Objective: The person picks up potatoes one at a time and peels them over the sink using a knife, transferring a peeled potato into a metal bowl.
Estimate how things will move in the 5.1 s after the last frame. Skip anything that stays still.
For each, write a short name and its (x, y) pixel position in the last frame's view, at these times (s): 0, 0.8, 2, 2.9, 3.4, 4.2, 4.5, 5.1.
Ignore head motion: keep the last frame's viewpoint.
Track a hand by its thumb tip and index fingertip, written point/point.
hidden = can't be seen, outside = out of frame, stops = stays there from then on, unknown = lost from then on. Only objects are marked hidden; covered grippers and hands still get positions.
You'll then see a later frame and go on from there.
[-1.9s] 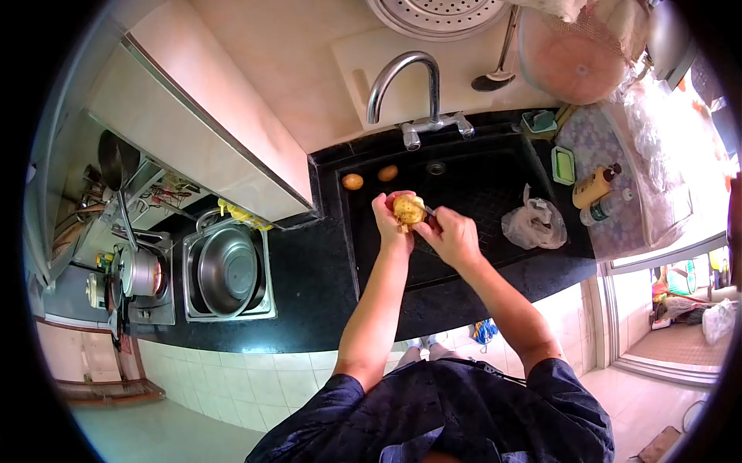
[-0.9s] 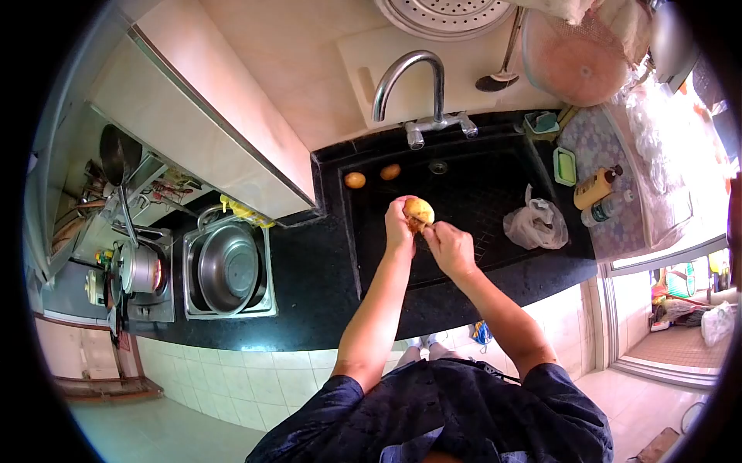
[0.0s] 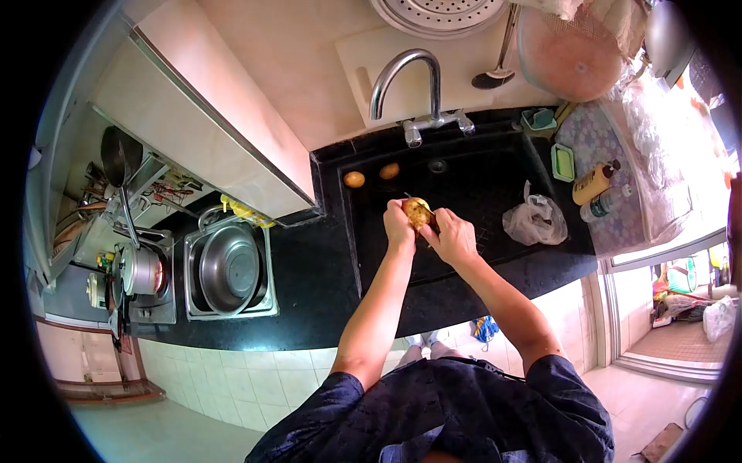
partly peeled potato: (416, 212) (417, 212) (412, 214) (415, 210) (414, 199) (410, 201) (406, 203) (401, 198)
small paring knife: (430, 214) (429, 218) (421, 224) (431, 213) (427, 213) (428, 209) (425, 197) (430, 197)
left hand: (397, 199)/(412, 202) (397, 198)/(415, 201) (391, 201)/(408, 203) (392, 200)/(407, 196) (393, 195)/(410, 192) (389, 192)/(406, 194) (389, 189)/(412, 191) (378, 190)/(405, 193)
right hand: (422, 224)/(438, 226) (423, 224)/(439, 227) (419, 230)/(436, 231) (424, 218)/(439, 222) (420, 217)/(434, 218) (418, 211)/(432, 216) (414, 212)/(434, 215) (424, 206)/(436, 217)

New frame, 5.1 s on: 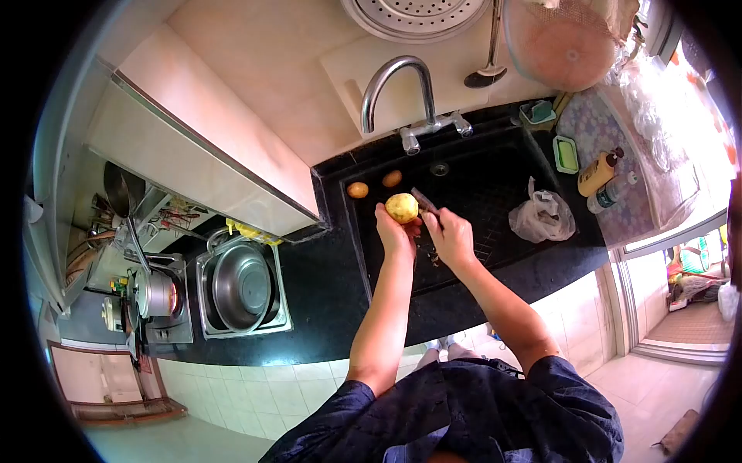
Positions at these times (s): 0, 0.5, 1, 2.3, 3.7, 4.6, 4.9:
partly peeled potato: (402, 208) (413, 210) (420, 220) (408, 229) (421, 220) stops
small paring knife: (430, 206) (435, 203) (432, 209) (416, 238) (431, 226) (424, 228) (422, 229)
left hand: (378, 203)/(406, 203) (389, 208)/(412, 206) (398, 212)/(414, 211) (395, 224)/(406, 215) (403, 213)/(419, 210) (404, 215)/(416, 207) (399, 211)/(413, 205)
right hand: (425, 215)/(438, 225) (426, 214)/(441, 224) (424, 226)/(441, 229) (412, 244)/(429, 246) (425, 229)/(442, 233) (424, 234)/(440, 238) (423, 233)/(436, 237)

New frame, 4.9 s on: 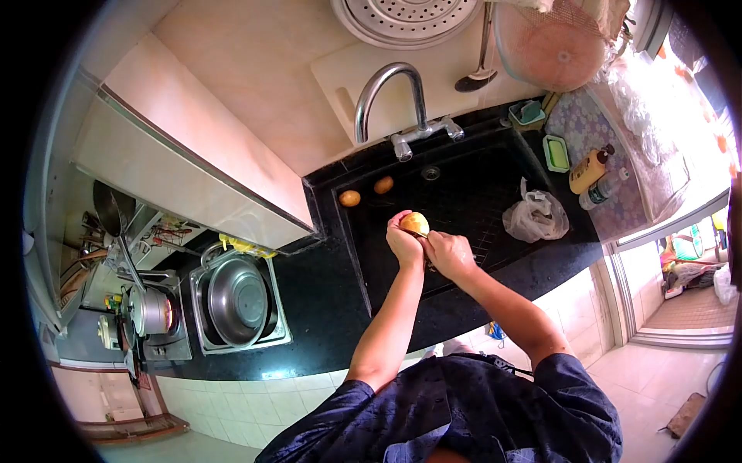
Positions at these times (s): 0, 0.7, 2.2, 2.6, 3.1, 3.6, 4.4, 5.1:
small paring knife: (420, 236) (429, 225) (435, 216) (437, 213) (430, 234) (433, 219) (430, 232) (440, 229)
left hand: (395, 219)/(408, 212) (405, 214)/(414, 208) (401, 212)/(415, 211) (408, 211)/(424, 206) (397, 211)/(414, 205) (391, 212)/(412, 206) (391, 214)/(416, 210) (388, 219)/(399, 221)
right hand: (420, 240)/(434, 243) (431, 233)/(445, 239) (430, 228)/(447, 233) (432, 230)/(449, 233) (422, 242)/(442, 240) (425, 234)/(445, 232) (426, 239)/(444, 239) (447, 238)/(451, 230)

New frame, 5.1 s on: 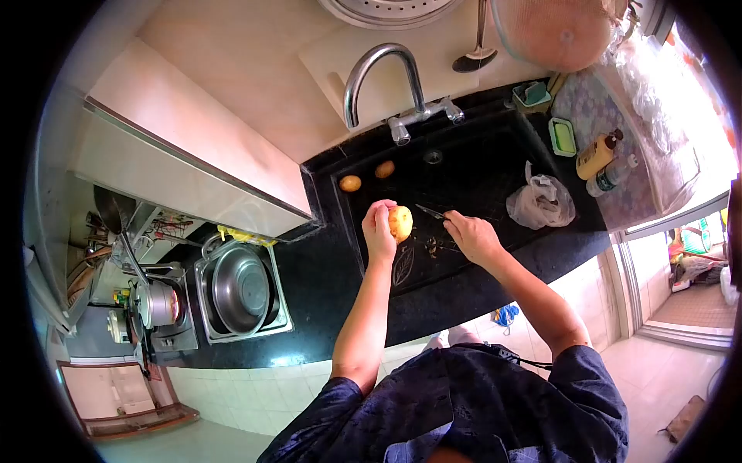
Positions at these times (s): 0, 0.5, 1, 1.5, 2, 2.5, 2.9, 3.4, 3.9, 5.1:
partly peeled potato: (400, 222) (405, 224) (411, 221) (413, 217) (420, 211) (419, 211) (418, 212) (413, 214) (404, 228) (417, 211)
small paring knife: (438, 215) (432, 224) (435, 223) (437, 222) (474, 234) (476, 228) (475, 228) (434, 201) (449, 217) (424, 224)
left hand: (383, 205)/(395, 207) (397, 205)/(402, 207) (400, 204)/(406, 204) (399, 202)/(406, 201) (399, 201)/(412, 199) (405, 200)/(412, 195) (404, 204)/(411, 198) (398, 202)/(412, 200) (390, 216)/(402, 214) (398, 206)/(411, 196)
right hand: (445, 225)/(449, 216) (444, 230)/(448, 226) (431, 230)/(448, 227) (423, 230)/(446, 229) (422, 230)/(441, 228) (423, 231)/(445, 222) (423, 224)/(441, 221) (430, 210)/(442, 214) (455, 232)/(454, 228) (425, 230)/(437, 231)

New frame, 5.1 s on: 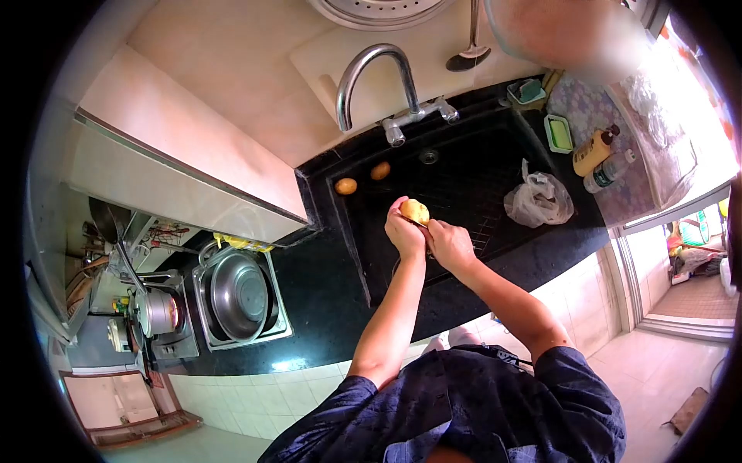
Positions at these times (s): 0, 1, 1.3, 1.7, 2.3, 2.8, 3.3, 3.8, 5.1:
small paring knife: (421, 226) (429, 201) (418, 216) (426, 216) (428, 215) (427, 204) (426, 221) (432, 199) (427, 209)
right hand: (422, 232)/(434, 233) (433, 213)/(443, 218) (412, 225)/(431, 228) (419, 219)/(437, 221) (424, 219)/(438, 221) (421, 217)/(438, 220) (420, 223)/(438, 224) (422, 220)/(445, 219) (420, 224)/(440, 225)

